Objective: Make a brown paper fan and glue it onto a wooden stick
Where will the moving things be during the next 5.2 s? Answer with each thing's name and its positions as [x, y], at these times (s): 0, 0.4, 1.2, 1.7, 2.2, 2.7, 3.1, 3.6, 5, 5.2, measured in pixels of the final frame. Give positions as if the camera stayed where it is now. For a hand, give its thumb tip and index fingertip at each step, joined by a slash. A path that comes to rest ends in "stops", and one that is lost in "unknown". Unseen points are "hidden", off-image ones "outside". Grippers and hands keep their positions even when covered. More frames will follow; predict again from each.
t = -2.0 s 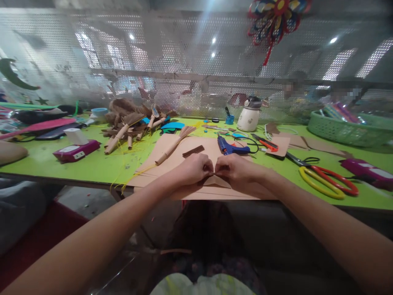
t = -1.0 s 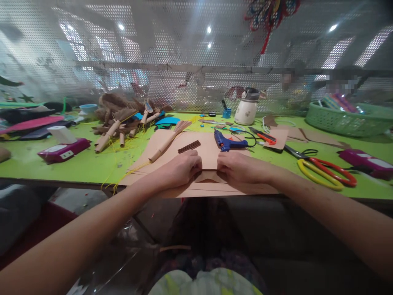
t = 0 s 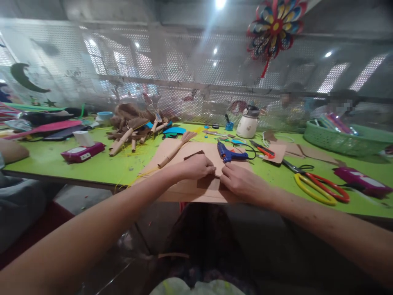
brown pleated paper piece: [214, 183] [216, 184] [216, 186] [216, 185] [214, 184] [214, 185] [235, 185] [220, 181] [213, 183] [214, 183]
left hand: [213, 169]/[207, 178] [214, 178]/[212, 184] [212, 181]/[211, 187] [205, 182]/[205, 186] [205, 180]/[202, 183] [204, 180]/[199, 180] [215, 183]/[210, 184] [216, 172]/[219, 174] [208, 178]/[209, 182] [208, 180]/[207, 183]
right hand: [224, 181]/[224, 182] [225, 177]/[223, 175] [221, 180]/[225, 183] [226, 181]/[232, 182] [224, 180]/[229, 184] [225, 179]/[231, 184] [240, 173]/[225, 168] [226, 180]/[225, 181] [219, 180]/[215, 181] [218, 179]/[219, 184]

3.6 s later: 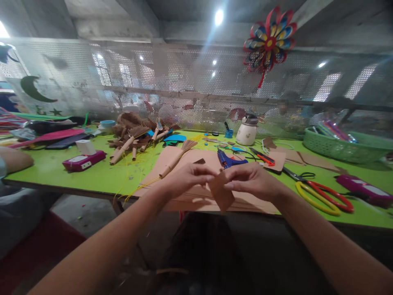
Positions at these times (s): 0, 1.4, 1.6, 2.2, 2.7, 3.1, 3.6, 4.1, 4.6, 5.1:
left hand: [218, 181]/[220, 183] [210, 187]/[211, 191] [209, 189]/[208, 192] [209, 189]/[206, 190] [206, 189]/[204, 191] [209, 192]/[207, 193] [207, 186]/[204, 188] [208, 189]/[205, 190] [209, 193]/[205, 194] [220, 179]/[209, 188]
right hand: [227, 189]/[226, 190] [221, 189]/[217, 190] [219, 188]/[220, 193] [224, 191]/[226, 192] [227, 191]/[227, 193] [229, 192]/[229, 194] [229, 192]/[231, 195] [229, 192]/[232, 194] [226, 196]/[229, 196] [229, 191]/[229, 195]

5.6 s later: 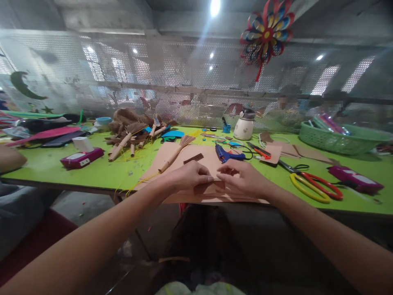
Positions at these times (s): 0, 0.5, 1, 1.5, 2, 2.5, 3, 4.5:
brown pleated paper piece: [214, 185] [214, 190] [215, 190] [214, 192] [213, 186] [224, 194] [218, 181] [213, 186]
left hand: [216, 180]/[206, 189] [212, 186]/[207, 194] [210, 186]/[205, 196] [206, 189]/[205, 196] [206, 181]/[202, 187] [228, 192]/[225, 197] [215, 175]/[213, 178] [203, 180]/[203, 185]
right hand: [220, 178]/[219, 178] [219, 186]/[223, 190] [222, 184]/[223, 189] [220, 187]/[220, 191] [222, 180]/[220, 184] [235, 187]/[232, 185] [219, 182]/[220, 185] [224, 183]/[224, 187]

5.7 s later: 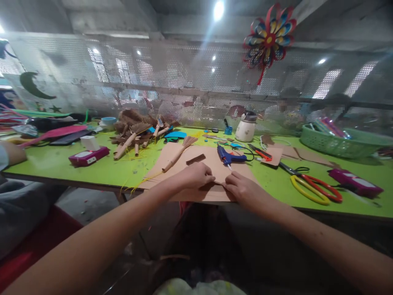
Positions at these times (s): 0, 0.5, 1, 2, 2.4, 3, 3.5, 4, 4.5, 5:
left hand: [213, 178]/[207, 184] [216, 184]/[212, 184] [214, 187]/[209, 189] [208, 185]/[204, 189] [209, 185]/[199, 189] [219, 182]/[219, 190] [213, 182]/[213, 185] [212, 181]/[213, 184] [215, 182]/[214, 186] [213, 183]/[208, 185]
right hand: [228, 190]/[226, 193] [222, 183]/[220, 184] [217, 189]/[219, 191] [224, 185]/[223, 189] [228, 179]/[234, 186] [227, 180]/[225, 182] [217, 184]/[215, 185] [220, 183]/[219, 185] [221, 182]/[218, 185] [223, 183]/[225, 187]

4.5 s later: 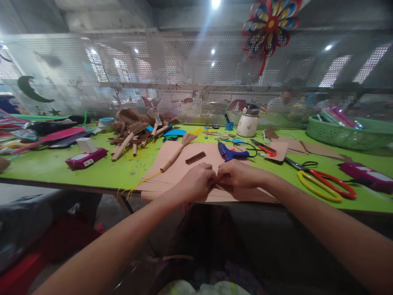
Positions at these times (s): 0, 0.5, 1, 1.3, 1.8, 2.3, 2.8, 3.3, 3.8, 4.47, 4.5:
brown pleated paper piece: [217, 185] [217, 184] [218, 184] [218, 184] [223, 185] [213, 184] [214, 184] [217, 187] [219, 190] [223, 202] [223, 202]
left hand: [216, 181]/[214, 185] [213, 182]/[208, 185] [209, 182]/[206, 186] [209, 181]/[206, 186] [209, 184]/[207, 187] [204, 182]/[205, 185] [217, 179]/[210, 196] [216, 184]/[212, 195] [213, 192]/[213, 196] [214, 204]/[206, 212] [214, 203]/[206, 211]
right hand: [222, 182]/[218, 184] [224, 182]/[226, 186] [232, 182]/[231, 186] [232, 184]/[232, 187] [236, 183]/[237, 186] [222, 184]/[222, 187] [220, 190]/[223, 192] [221, 183]/[222, 191] [226, 188]/[223, 192] [235, 199]/[237, 203] [236, 198]/[238, 203]

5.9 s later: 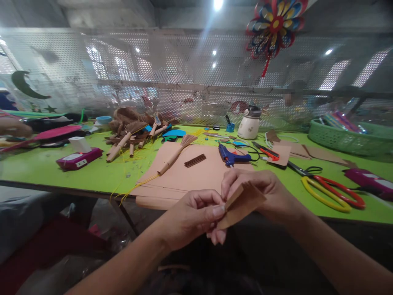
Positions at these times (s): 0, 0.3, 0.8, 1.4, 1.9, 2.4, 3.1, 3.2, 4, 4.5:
brown pleated paper piece: [241, 204] [237, 204] [220, 193] [218, 190] [218, 189] [219, 188] [221, 188] [220, 188] [225, 186] [222, 187]
left hand: [223, 210]/[223, 214] [228, 218]/[233, 228] [214, 183]/[215, 184] [216, 184]/[218, 188] [215, 185]/[214, 189] [209, 184]/[209, 189] [208, 186]/[207, 190] [209, 187]/[206, 191] [228, 181]/[216, 198] [221, 186]/[217, 196]
right hand: [241, 204]/[231, 203] [240, 211]/[236, 213] [226, 192]/[225, 196] [222, 187]/[222, 190] [224, 186]/[225, 190] [232, 187]/[231, 191] [234, 191]/[233, 193] [233, 193]/[234, 195] [238, 195]/[233, 196] [225, 186]/[225, 190]

